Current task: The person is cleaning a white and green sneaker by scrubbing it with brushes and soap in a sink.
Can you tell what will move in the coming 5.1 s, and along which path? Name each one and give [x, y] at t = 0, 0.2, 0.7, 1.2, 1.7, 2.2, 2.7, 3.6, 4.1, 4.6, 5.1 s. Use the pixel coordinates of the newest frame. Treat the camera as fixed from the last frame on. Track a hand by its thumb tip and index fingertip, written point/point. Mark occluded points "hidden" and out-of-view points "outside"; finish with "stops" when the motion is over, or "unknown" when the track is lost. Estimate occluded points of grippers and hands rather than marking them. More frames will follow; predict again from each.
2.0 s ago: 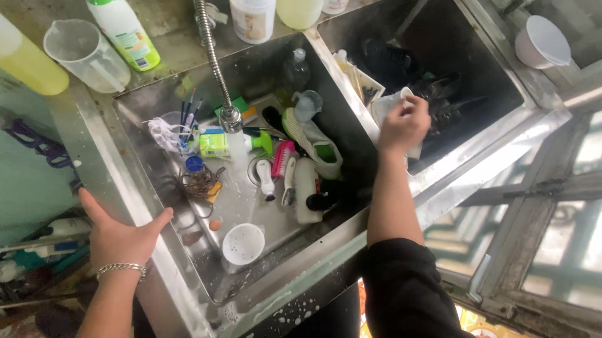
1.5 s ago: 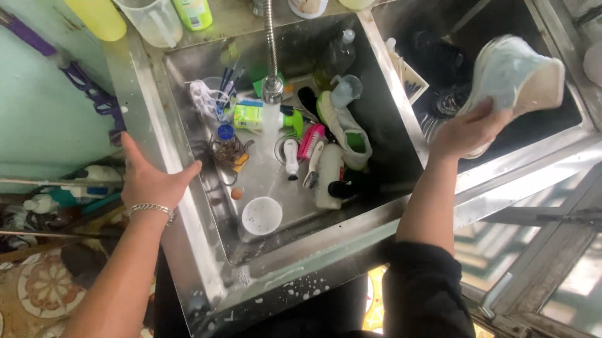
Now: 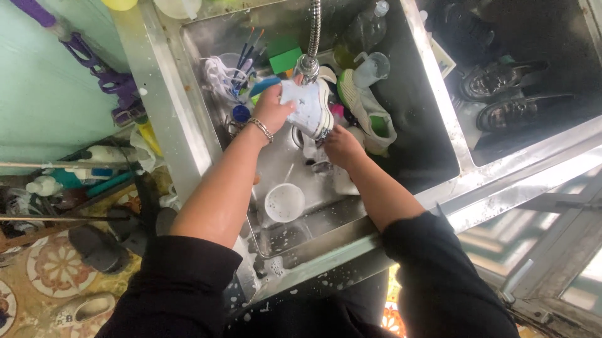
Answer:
white high-top canvas sneaker: [303, 105] [308, 101] [315, 106] [302, 102] [294, 100] [289, 96] [290, 101] [291, 103] [297, 104] [305, 102] [314, 123]
white scrub brush with gray grip: [325, 162] [329, 154] [336, 144] [344, 130] [335, 115] [323, 124] [329, 120] [333, 116] [345, 108] [321, 125] [330, 114]
left hand: [302, 103]/[293, 89] [309, 96]/[299, 87] [318, 116]/[314, 96] [298, 92]/[296, 107] [291, 94]/[301, 102] [294, 95]/[300, 105] [295, 94]/[305, 103] [293, 96]/[301, 103] [289, 103]/[296, 108] [293, 96]/[301, 104] [329, 137]/[316, 122]
right hand: [328, 148]/[328, 146] [337, 161]/[339, 154] [278, 212]/[272, 209] [350, 138]/[348, 129] [329, 124]/[335, 120] [320, 127]/[327, 125] [325, 124]/[331, 120] [329, 122]/[337, 120] [337, 116]/[344, 114] [316, 130]/[323, 124] [326, 122]/[331, 118]

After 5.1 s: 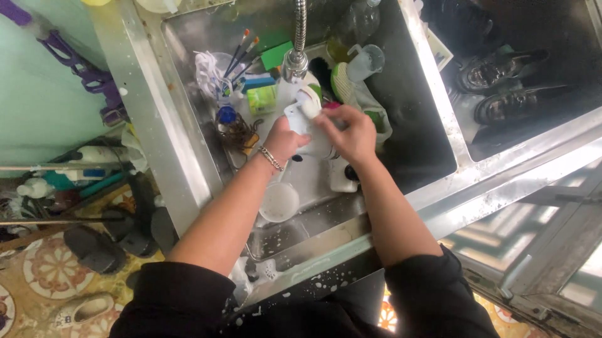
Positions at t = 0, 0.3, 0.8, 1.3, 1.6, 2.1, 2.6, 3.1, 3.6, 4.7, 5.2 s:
white high-top canvas sneaker: [303, 120] [309, 118] [310, 123] [306, 117] [304, 112] [303, 109] [297, 102] [298, 93] [300, 93] [313, 119] [313, 132]
white scrub brush with gray grip: [318, 112] [311, 116] [323, 105] [322, 100] [320, 98] [323, 98] [317, 107] [346, 93] [340, 86] [358, 111] [355, 122]
left hand: [318, 135]/[305, 119] [309, 144]/[305, 127] [309, 146]/[300, 131] [311, 138]/[298, 123] [308, 133]/[298, 122] [313, 131]/[303, 119] [307, 124]/[300, 115] [299, 111]/[287, 101] [300, 88]/[288, 88] [307, 79]/[289, 83] [318, 113]/[316, 107]
right hand: [314, 119]/[319, 116] [311, 119]/[318, 114] [315, 113]/[321, 110] [313, 109]/[321, 104] [314, 108]/[320, 107] [316, 107]/[323, 105] [313, 114]/[318, 112] [346, 94]/[345, 111] [311, 96]/[319, 90] [325, 148]/[344, 128] [330, 145]/[342, 136]

